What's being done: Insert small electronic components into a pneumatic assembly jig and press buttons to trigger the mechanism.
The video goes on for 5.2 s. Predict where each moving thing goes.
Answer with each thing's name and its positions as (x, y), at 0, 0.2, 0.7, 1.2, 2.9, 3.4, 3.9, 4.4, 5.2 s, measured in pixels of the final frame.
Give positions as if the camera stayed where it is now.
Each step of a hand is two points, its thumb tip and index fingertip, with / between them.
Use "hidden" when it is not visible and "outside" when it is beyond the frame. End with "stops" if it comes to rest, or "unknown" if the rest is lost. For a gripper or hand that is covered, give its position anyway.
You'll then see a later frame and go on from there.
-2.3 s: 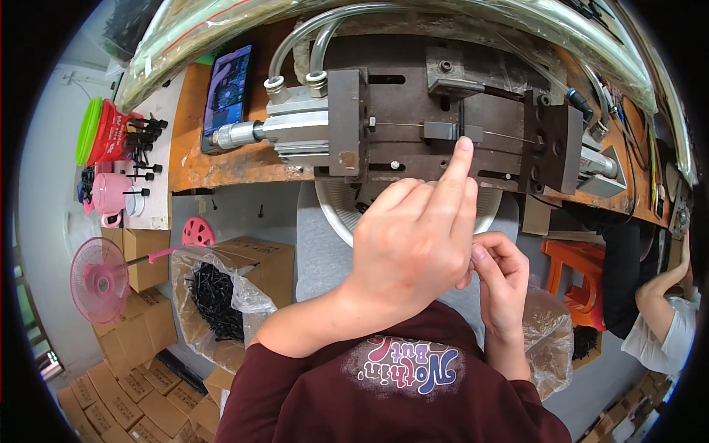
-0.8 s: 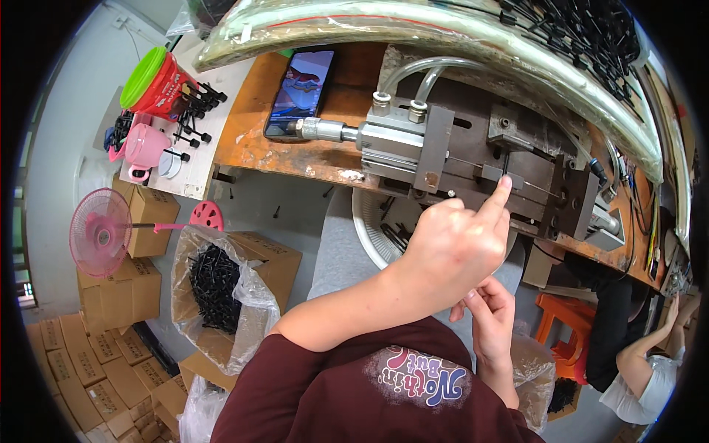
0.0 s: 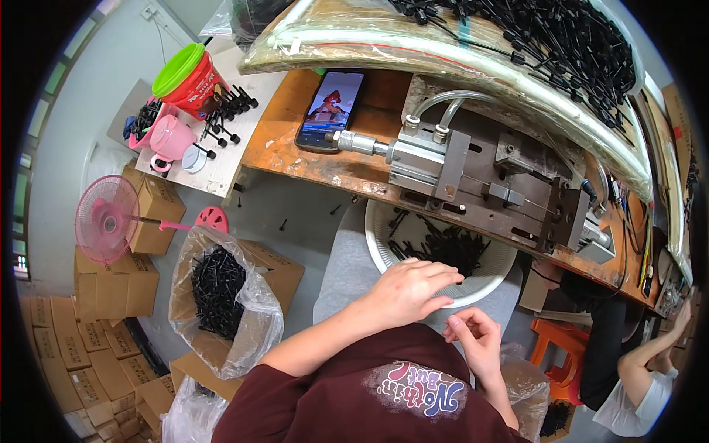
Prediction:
left hand: (447, 297)/(456, 279) (438, 282)/(443, 270) (416, 279)/(425, 269) (312, 214)/(308, 190) (325, 146)/(288, 123) (333, 148)/(290, 122) (296, 141)/(298, 114) (295, 106)/(299, 78) (300, 107)/(311, 87)
right hand: (451, 319)/(448, 323) (444, 324)/(441, 325) (425, 329)/(424, 329) (424, 328)/(430, 318) (475, 297)/(479, 281) (475, 293)/(478, 276) (474, 292)/(478, 277) stops

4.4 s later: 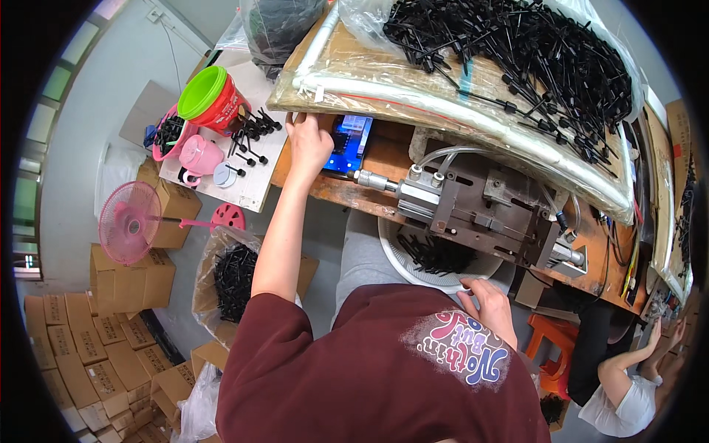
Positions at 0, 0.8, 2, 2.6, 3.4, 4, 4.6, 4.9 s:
black plastic stem component: hidden hidden (510, 106) (498, 119) (489, 212) (490, 212) (484, 239) hidden
black plastic stem component: hidden hidden hidden hidden hidden hidden (581, 121) (586, 152)
left hand: (316, 131)/(319, 105) (319, 128)/(328, 109) (502, 118)/(507, 92) (507, 145)/(506, 126) (472, 259)/(479, 249) (468, 259)/(475, 249) (329, 154)/(331, 129) (318, 141)/(324, 115)
right hand: (461, 295)/(466, 283) (460, 294)/(465, 282) (542, 125)/(540, 94) (539, 116)/(534, 100) (537, 122)/(536, 111) (555, 108)/(561, 104) (579, 123)/(583, 115) (583, 153)/(588, 147)

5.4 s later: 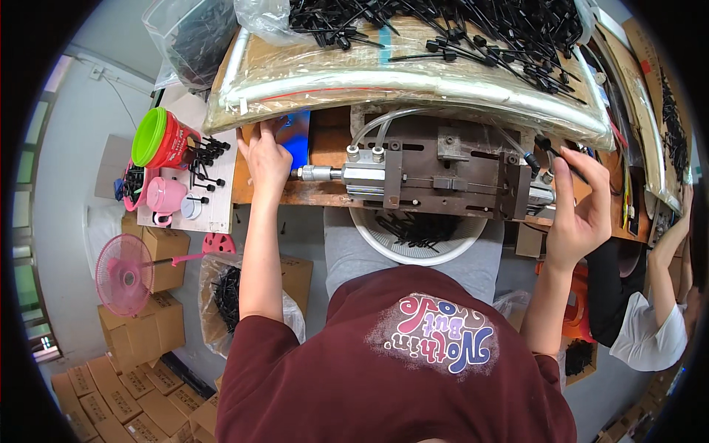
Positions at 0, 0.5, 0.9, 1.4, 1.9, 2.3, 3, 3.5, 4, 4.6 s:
black plastic stem component: (559, 157) (541, 193) (474, 176) (449, 176) (450, 172) (452, 172) hidden hidden hidden hidden
black plastic stem component: hidden hidden hidden hidden hidden hidden (459, 187) (450, 179) (451, 174) hidden
black plastic stem component: hidden hidden hidden hidden hidden hidden (469, 191) (515, 208) (493, 210) (450, 191)
black plastic stem component: hidden hidden hidden hidden hidden hidden (483, 195) (529, 216) (516, 219) (504, 227)
left hand: (271, 144)/(264, 113) (288, 162)/(290, 141) (455, 224)/(467, 198) (442, 234)/(448, 218) (443, 225)/(447, 212) (441, 228)/(446, 214) (450, 214)/(455, 186) (443, 232)/(448, 219) (446, 229)/(450, 213) (444, 238)/(445, 221)
right hand: (557, 161)/(567, 153) (551, 184)/(550, 182) (474, 158)/(472, 163) (471, 57)/(475, 25) (472, 61)/(467, 46) (484, 50)/(495, 47) (489, 174)/(480, 148) (514, 183)/(515, 163) (512, 200)/(510, 184) (501, 210)/(498, 191)

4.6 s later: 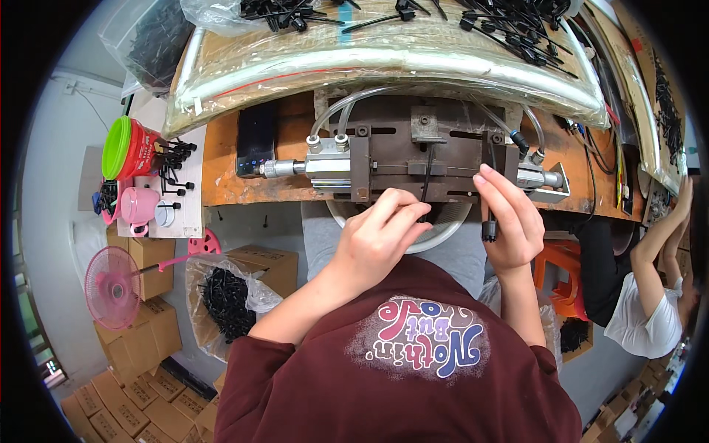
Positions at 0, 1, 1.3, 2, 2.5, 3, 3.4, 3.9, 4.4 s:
black plastic stem component: (490, 216) (456, 225) (429, 185) (429, 163) hidden hidden hidden hidden hidden
black plastic stem component: hidden (475, 215) (498, 205) (472, 198) (429, 160) (431, 155) hidden hidden hidden
black plastic stem component: hidden hidden hidden hidden hidden hidden (450, 73) (433, 161) (430, 157)
left hand: (424, 229)/(424, 211) (446, 248)/(453, 214) (428, 234)/(431, 213) (433, 220)/(432, 200) (423, 38)/(412, 9) (429, 34)/(406, 24) (453, 148)/(460, 121) (426, 224)/(431, 210) (425, 213)/(427, 202)
right hand: (487, 197)/(482, 176) (477, 210)/(472, 193) (492, 195)/(496, 175) (462, 226)/(469, 209) (436, 223)/(432, 208) (443, 215)/(435, 202) (517, 111)/(521, 95) (522, 48)/(504, 22) (514, 41)/(492, 15)

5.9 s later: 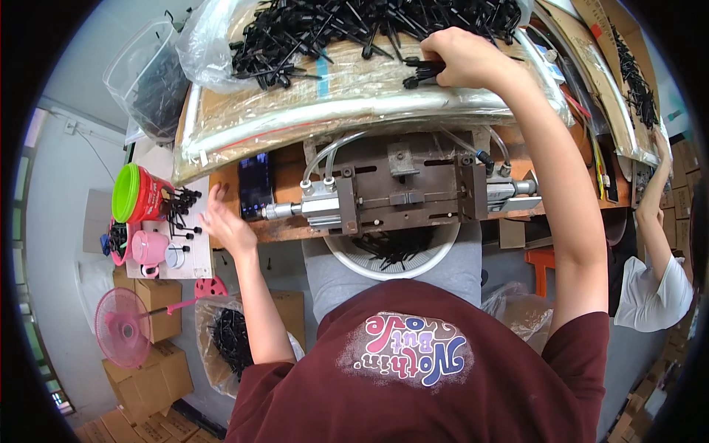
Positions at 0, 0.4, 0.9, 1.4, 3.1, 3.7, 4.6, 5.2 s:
black plastic stem component: (423, 63) (419, 41) (424, 140) (415, 195) hidden hidden hidden hidden
black plastic stem component: hidden hidden hidden (489, 179) (487, 220) (438, 223) (408, 192) (407, 189)
black plastic stem component: hidden hidden (438, 180) (500, 191) (499, 233) (446, 239) (479, 212) (459, 234)
black plastic stem component: hidden hidden hidden hidden hidden hidden (495, 221) (469, 228)
left hand: (217, 204)/(221, 186) (288, 208)/(281, 181) (415, 184)/(417, 152) (418, 248)/(421, 229) (233, 210)/(235, 190) (420, 263)/(410, 229) (409, 244)/(413, 230) (407, 242)/(411, 226)
right hand: (448, 73)/(444, 61) (424, 50)/(426, 35) (444, 168)/(425, 140) (471, 174)/(474, 161) (475, 217)/(484, 207) (442, 229)/(438, 209) (477, 216)/(482, 194) (454, 232)/(457, 210)

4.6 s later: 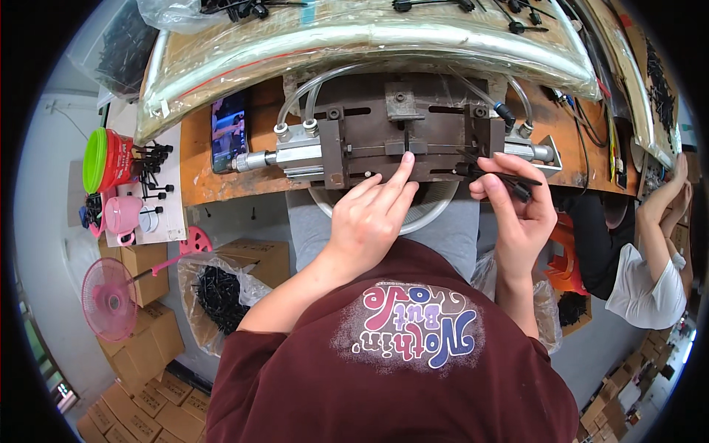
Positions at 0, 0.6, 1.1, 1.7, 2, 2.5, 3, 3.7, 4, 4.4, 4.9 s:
black plastic stem component: (407, 141) (405, 137) (418, 180) (404, 244) (424, 228) (425, 227) (421, 212) (413, 183) (432, 160) hidden hidden
black plastic stem component: (493, 175) (467, 197) (459, 198) (404, 150) (407, 137) (407, 137) hidden hidden hidden hidden hidden
black plastic stem component: (512, 188) (480, 192) (465, 204) (461, 169) (485, 166) (457, 167) (407, 140) (402, 150) hidden hidden hidden
left hand: (404, 202)/(410, 186) (402, 199)/(408, 182) (401, 234)/(400, 199) (404, 216)/(410, 195) (404, 198)/(406, 184) (405, 197)/(407, 182) (395, 255)/(396, 202) (395, 208)/(406, 196) (424, 188)/(428, 189) (357, 169)/(347, 172) (71, 113)/(87, 120)
right hand: (491, 180)/(498, 154) (461, 195)/(466, 168) (450, 195)/(458, 186) (484, 161)/(463, 149) (517, 182)/(488, 144) (449, 206)/(458, 185) (415, 199)/(413, 185) (427, 192)/(422, 170) (447, 139)/(435, 137) unknown

